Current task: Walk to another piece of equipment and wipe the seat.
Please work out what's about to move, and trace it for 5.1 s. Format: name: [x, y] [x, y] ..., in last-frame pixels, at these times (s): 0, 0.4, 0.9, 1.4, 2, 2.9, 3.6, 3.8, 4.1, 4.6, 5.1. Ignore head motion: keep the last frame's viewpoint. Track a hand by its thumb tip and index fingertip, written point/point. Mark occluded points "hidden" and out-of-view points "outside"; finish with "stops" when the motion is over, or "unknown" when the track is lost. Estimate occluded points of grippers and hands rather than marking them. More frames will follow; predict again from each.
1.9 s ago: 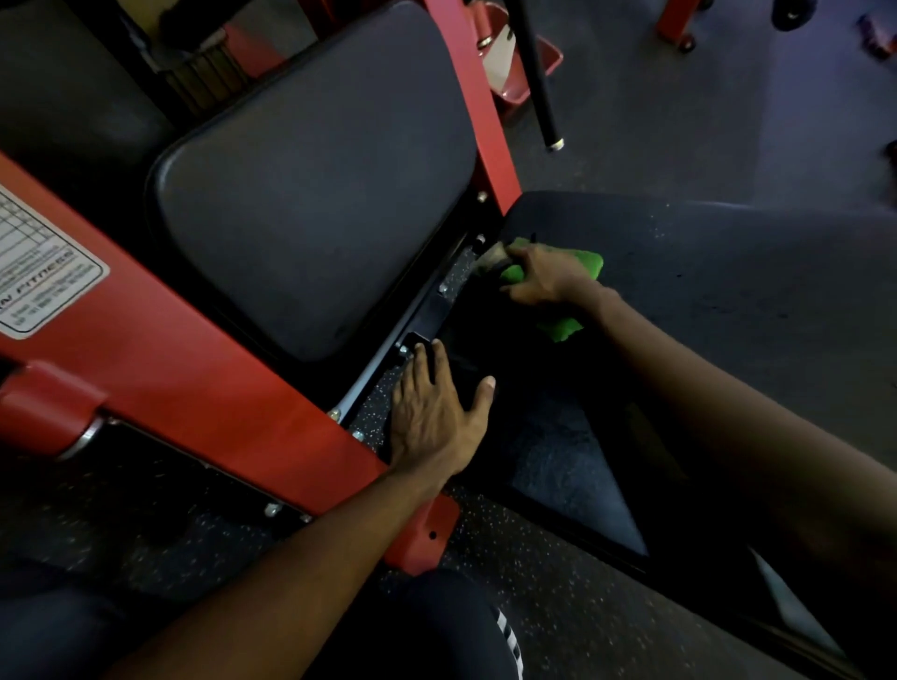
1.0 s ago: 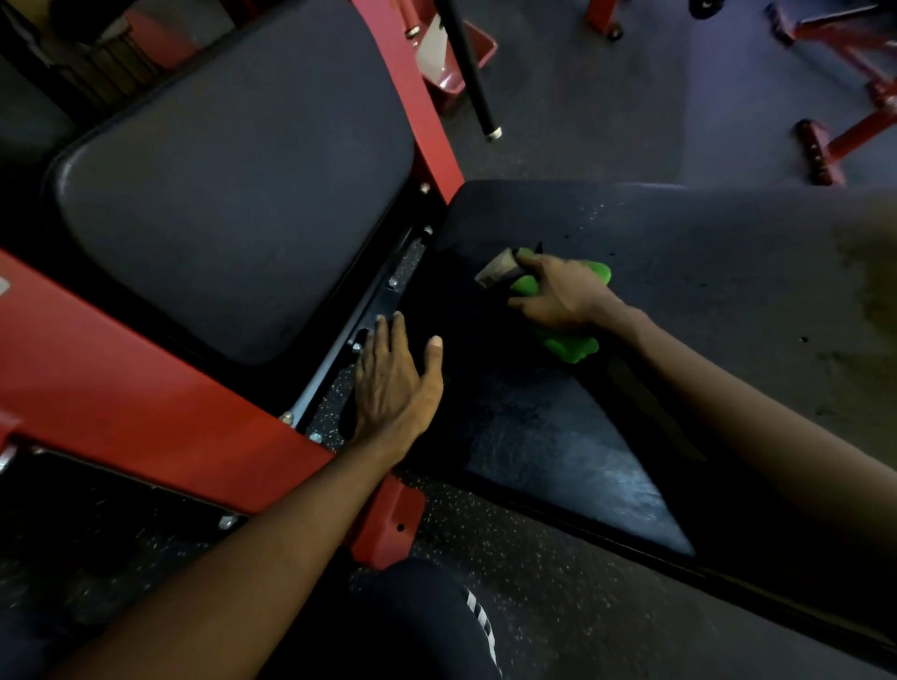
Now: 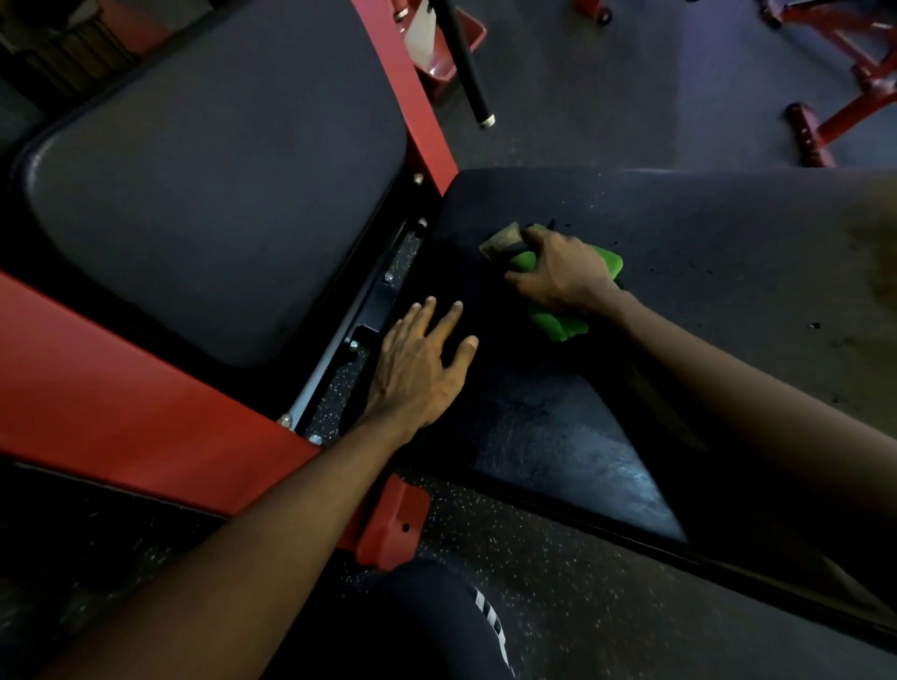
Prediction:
green cloth with small brush: [559, 279] [558, 301] [594, 301] [547, 282] [491, 237] [486, 233] [475, 234] [468, 259] [500, 218] [486, 237] [558, 251]
right hand: [505, 278]/[518, 253] [502, 295]/[515, 267] [547, 295]/[558, 260] [498, 276]/[511, 248] [437, 244]/[451, 218] [440, 237]/[446, 212] [428, 249]/[434, 221] [429, 262]/[425, 232] [459, 225]/[463, 196] [445, 248]/[445, 214] [513, 258]/[521, 217]

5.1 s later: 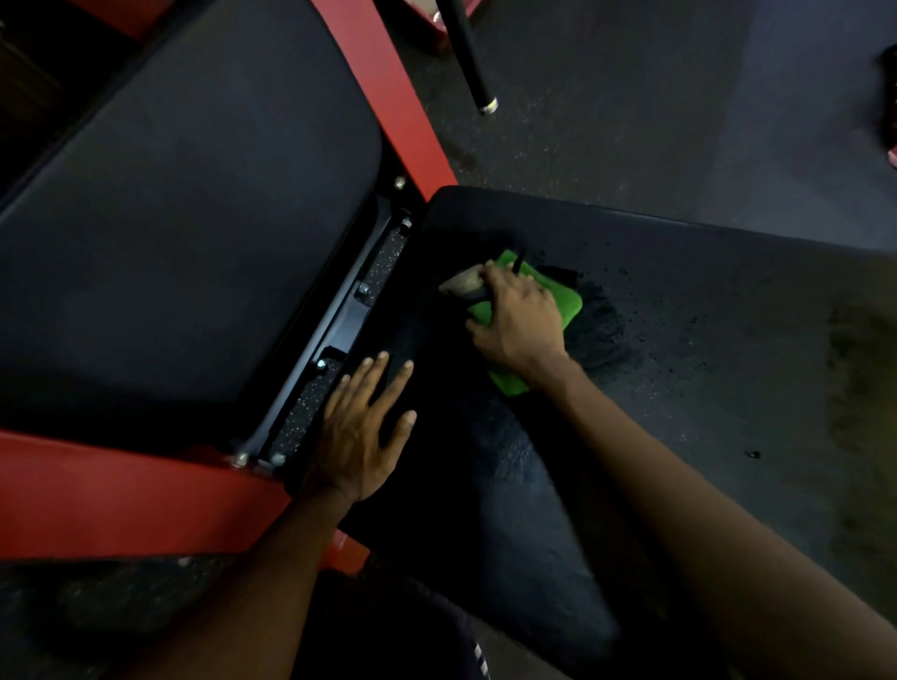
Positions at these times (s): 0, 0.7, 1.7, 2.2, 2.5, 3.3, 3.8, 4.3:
green cloth with small brush: [520, 317] [567, 324] [484, 229] [461, 221] [516, 224] [511, 224] [478, 221] [527, 244]
left hand: [410, 409]/[406, 363] [446, 314]/[425, 273] [446, 300]/[419, 263] stops
right hand: [471, 322]/[488, 271] [516, 306]/[541, 268] [438, 231]/[445, 202] [417, 223]/[426, 196] [475, 216]/[494, 192] [448, 220]/[476, 199] [419, 224]/[436, 201] [474, 237]/[489, 206]

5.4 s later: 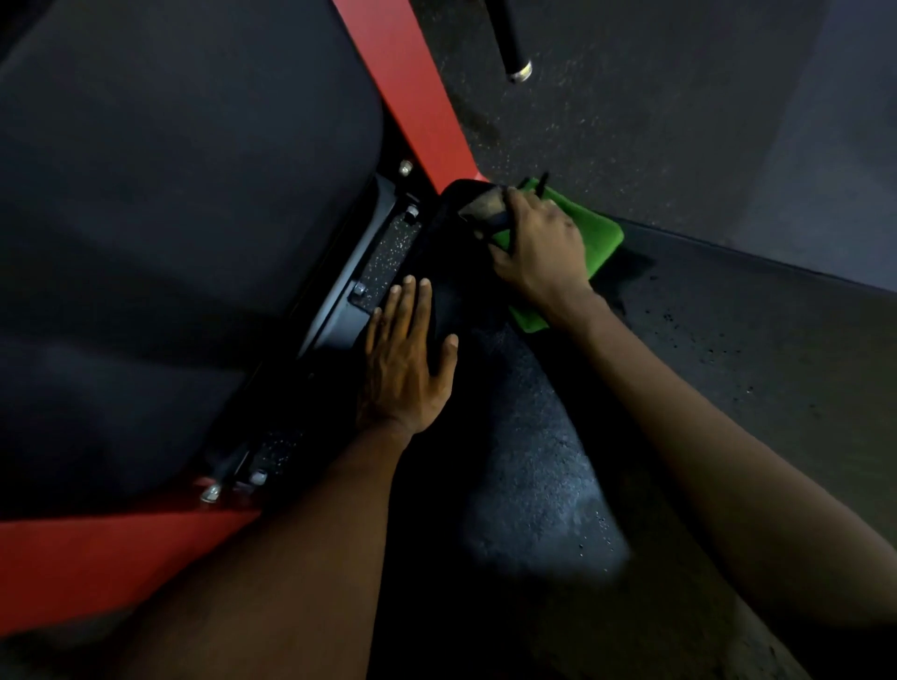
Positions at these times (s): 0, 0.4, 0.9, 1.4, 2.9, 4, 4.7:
green cloth with small brush: [548, 248] [556, 263] [574, 288] [586, 295] [604, 275] [657, 278] [640, 272]
left hand: [446, 332]/[419, 285] [446, 333]/[419, 285] [454, 336]/[423, 285] [457, 336]/[426, 284] [505, 291]/[492, 242] stops
right hand: [488, 237]/[510, 205] [506, 266]/[518, 216] [503, 286]/[534, 234] [519, 283]/[548, 240] [553, 258]/[575, 234] [600, 259]/[623, 236] [586, 254]/[608, 230]

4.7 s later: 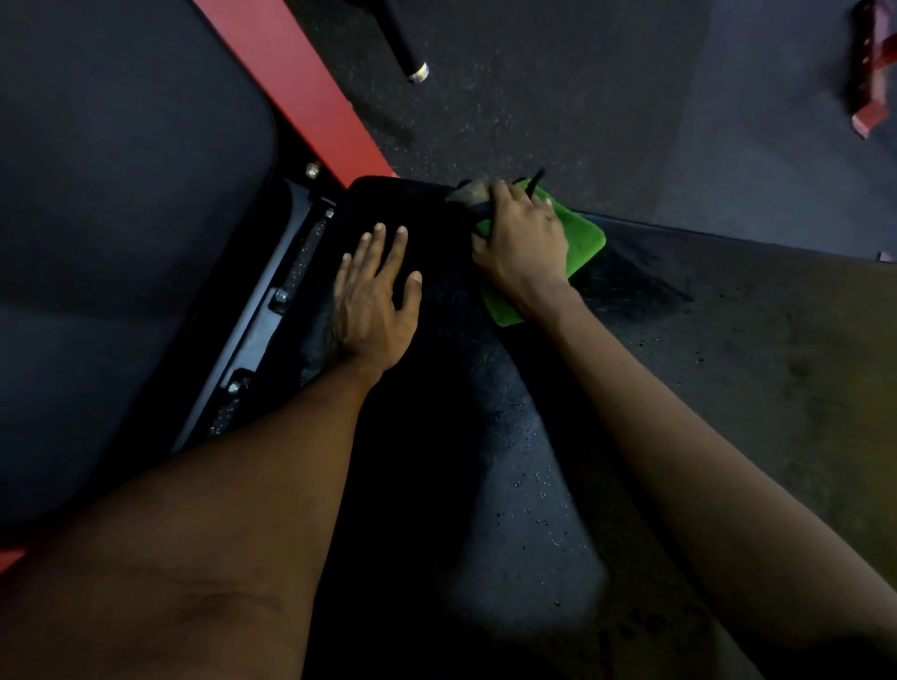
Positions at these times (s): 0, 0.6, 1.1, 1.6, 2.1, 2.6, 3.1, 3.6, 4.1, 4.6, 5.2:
green cloth with small brush: [534, 245] [546, 349] [548, 323] [541, 359] [590, 444] [558, 490] [560, 474] [597, 464] [617, 447] [620, 405] [668, 416]
left hand: [411, 275]/[396, 231] [409, 275]/[394, 232] [413, 275]/[397, 233] [407, 272]/[390, 232] [435, 384]/[435, 337] [435, 387]/[435, 338] [449, 391]/[435, 339] stops
right hand: [480, 233]/[500, 209] [488, 352]/[507, 292] [481, 314]/[510, 265] [470, 345]/[503, 297] [524, 424]/[550, 370] [503, 477]/[513, 409] [495, 469]/[499, 401] [525, 444]/[549, 377] [544, 438]/[571, 377] [547, 402]/[579, 343] [590, 412]/[623, 354]

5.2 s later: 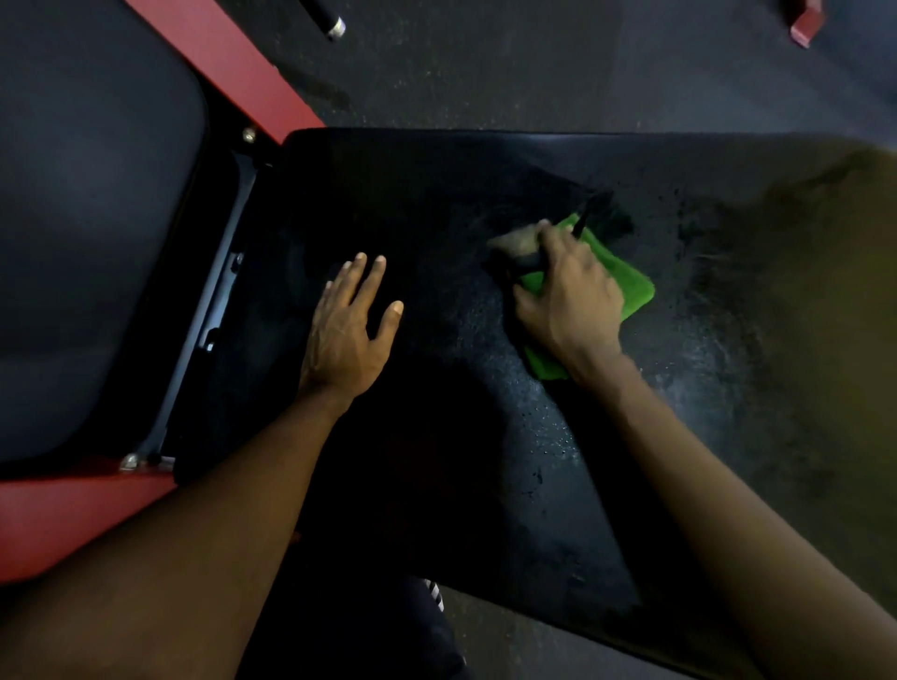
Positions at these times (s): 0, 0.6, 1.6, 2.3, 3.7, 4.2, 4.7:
green cloth with small brush: [576, 290] [624, 313] [642, 334] [619, 213] [590, 173] [671, 191] [701, 214]
left hand: [393, 302]/[375, 260] [393, 303]/[374, 261] [501, 234]/[499, 192] [497, 234]/[494, 191] [504, 234]/[482, 190] stops
right hand: [511, 298]/[533, 245] [551, 315]/[576, 263] [595, 313]/[612, 265] [567, 188]/[592, 170] [513, 147]/[559, 125] [588, 151]/[628, 104] [642, 180]/[649, 146]

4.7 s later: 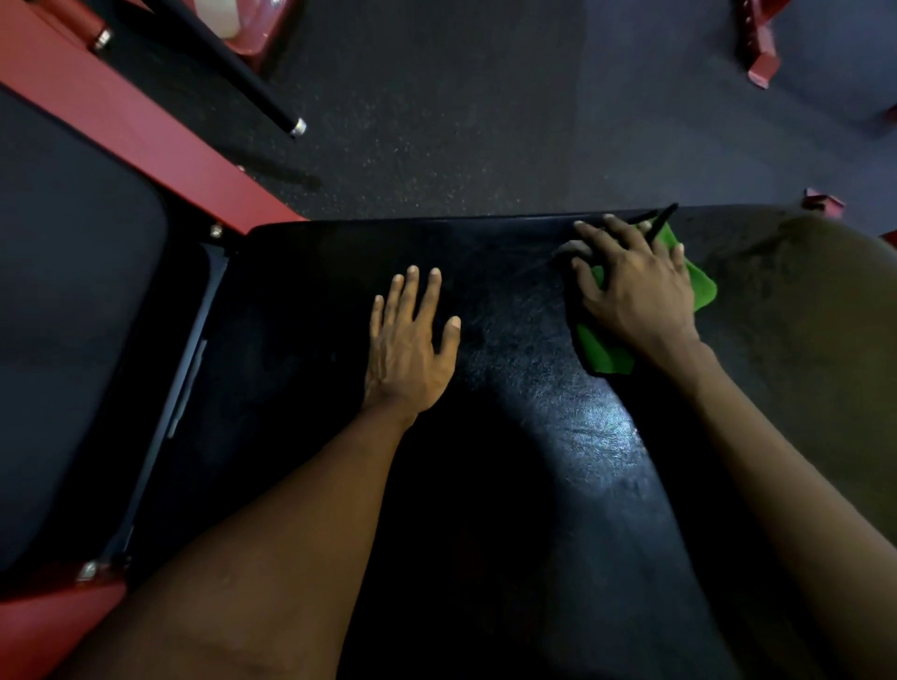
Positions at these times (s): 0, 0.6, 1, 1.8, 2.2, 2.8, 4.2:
green cloth with small brush: [641, 292] [617, 264] [638, 265] [694, 278] [704, 271] [758, 268] [806, 278]
left hand: [453, 319]/[429, 274] [452, 320]/[431, 274] [450, 318]/[430, 274] [554, 290]/[551, 244] stops
right hand: [579, 262]/[585, 228] [558, 250]/[553, 216] [554, 248]/[581, 209] [611, 253]/[646, 232] [643, 243]/[656, 222] [703, 235]/[716, 214] [746, 224]/[770, 220]

